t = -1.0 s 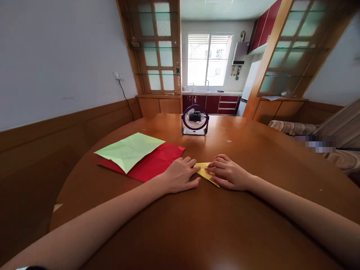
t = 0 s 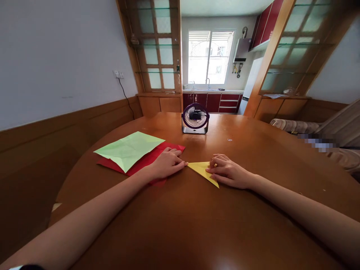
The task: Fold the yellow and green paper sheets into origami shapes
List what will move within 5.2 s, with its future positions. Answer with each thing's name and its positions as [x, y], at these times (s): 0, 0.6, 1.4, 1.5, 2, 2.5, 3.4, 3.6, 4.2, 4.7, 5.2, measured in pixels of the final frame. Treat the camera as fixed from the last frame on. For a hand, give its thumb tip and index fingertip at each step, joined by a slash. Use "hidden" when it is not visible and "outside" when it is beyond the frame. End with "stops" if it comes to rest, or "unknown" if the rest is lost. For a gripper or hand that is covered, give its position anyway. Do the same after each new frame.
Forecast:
left hand: [188, 163]/[182, 171] [191, 165]/[193, 164] [189, 164]/[193, 166] [189, 165]/[193, 167] [196, 173]/[197, 172] [198, 172]/[197, 173] [197, 169]/[195, 170] [196, 170]/[195, 170] [195, 172]/[192, 174] [195, 171]/[192, 173] [195, 171]/[193, 170]
right hand: [213, 177]/[207, 175] [207, 174]/[205, 164] [214, 164]/[210, 165] [214, 167]/[209, 168] [217, 168]/[208, 166] [213, 176]/[207, 175] [208, 161]/[206, 157] [209, 160]/[204, 158] [209, 171]/[208, 174] [210, 171]/[213, 174] [210, 164]/[210, 155]

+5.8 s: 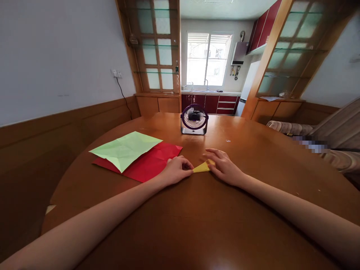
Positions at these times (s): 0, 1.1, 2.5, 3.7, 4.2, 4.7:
left hand: [193, 171]/[193, 172] [192, 173]/[194, 171] [200, 167]/[204, 166] [195, 161]/[197, 159] [191, 163]/[191, 164] [194, 177]/[201, 165]
right hand: [210, 165]/[203, 157] [207, 170]/[202, 166] [208, 168]/[204, 161] [206, 167]/[205, 170] stops

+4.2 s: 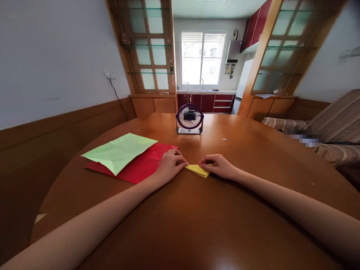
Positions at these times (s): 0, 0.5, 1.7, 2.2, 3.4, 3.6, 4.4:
left hand: [187, 163]/[188, 164] [191, 176]/[197, 165] [201, 203]/[205, 178] [199, 195]/[198, 164] [198, 191]/[200, 167] [199, 194]/[204, 171] [191, 177]/[192, 169]
right hand: [201, 166]/[199, 168] [202, 167]/[199, 169] [202, 167]/[200, 168] [205, 168]/[202, 169] [208, 179]/[211, 186] [209, 173]/[207, 179] [214, 171]/[215, 177]

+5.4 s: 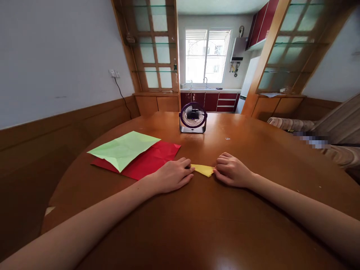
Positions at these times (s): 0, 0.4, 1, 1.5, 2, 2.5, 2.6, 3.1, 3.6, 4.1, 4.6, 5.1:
yellow folded paper: [204, 170] [196, 167] [195, 167] [196, 168] [195, 167] [202, 168] [204, 169] [200, 170] [200, 177] [203, 174] stops
left hand: [193, 175]/[194, 173] [193, 175]/[192, 176] [188, 167]/[183, 173] [187, 163]/[188, 168] [191, 171]/[189, 172] [189, 166]/[191, 164] [189, 165]/[189, 165] [188, 168]/[190, 169] [189, 167]/[191, 168] [193, 170]/[193, 171] [196, 169]/[197, 172] [192, 171]/[193, 172]
right hand: [214, 171]/[217, 176] [205, 180]/[198, 176] [203, 179]/[197, 176] [204, 179]/[197, 177] [205, 178]/[196, 175] [206, 167]/[202, 160] [211, 161]/[204, 160] [206, 174]/[203, 169] [206, 174]/[207, 178] [204, 172]/[211, 175] [201, 170]/[208, 175] [202, 173]/[207, 174]

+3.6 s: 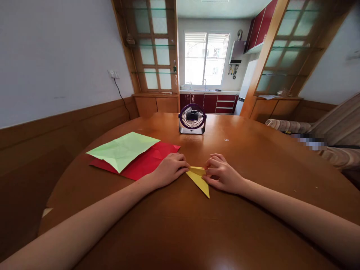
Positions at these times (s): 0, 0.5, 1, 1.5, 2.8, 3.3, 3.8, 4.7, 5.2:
yellow folded paper: [199, 178] [202, 175] [202, 174] [203, 175] [221, 159] [248, 147] [247, 148] [250, 147] [260, 146]
left hand: [189, 168]/[190, 169] [192, 171]/[192, 172] [196, 171]/[197, 173] [191, 172]/[192, 174] [187, 165]/[191, 161] [189, 165]/[193, 164] [190, 167]/[193, 166] [190, 167]/[193, 165] [177, 152]/[179, 148]
right hand: [205, 175]/[206, 179] [203, 173]/[210, 176] [200, 171]/[207, 176] [201, 174]/[206, 175] [219, 155]/[219, 157] [248, 147]/[245, 143] [246, 150]/[245, 143] [249, 149]/[247, 147] [239, 146]/[236, 139]

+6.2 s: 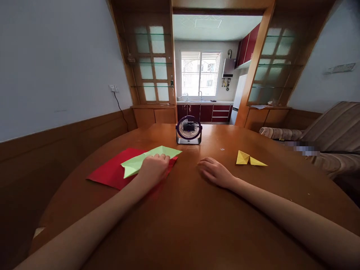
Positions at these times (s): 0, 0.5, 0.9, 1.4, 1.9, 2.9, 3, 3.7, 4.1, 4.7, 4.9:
light green paper sheet: [150, 158] [184, 167] [190, 157] [189, 159] [189, 165] [201, 172] [201, 173] [198, 178] stops
left hand: [163, 163]/[164, 166] [185, 182]/[191, 180] [171, 162]/[173, 158] [169, 147]/[167, 148] [171, 153]/[164, 146] [192, 198]/[198, 177] [192, 197]/[198, 178] [192, 190]/[195, 175] [192, 192]/[195, 175] [188, 192]/[193, 180] [185, 195]/[192, 183]
right hand: [202, 170]/[196, 167] [206, 169]/[200, 165] [208, 163]/[205, 161] [214, 146]/[211, 146] [210, 148]/[209, 150] [215, 156]/[218, 151] [216, 155]/[220, 143] [198, 179]/[195, 165] [200, 179]/[199, 162] [207, 174]/[206, 159] [207, 174]/[206, 160]

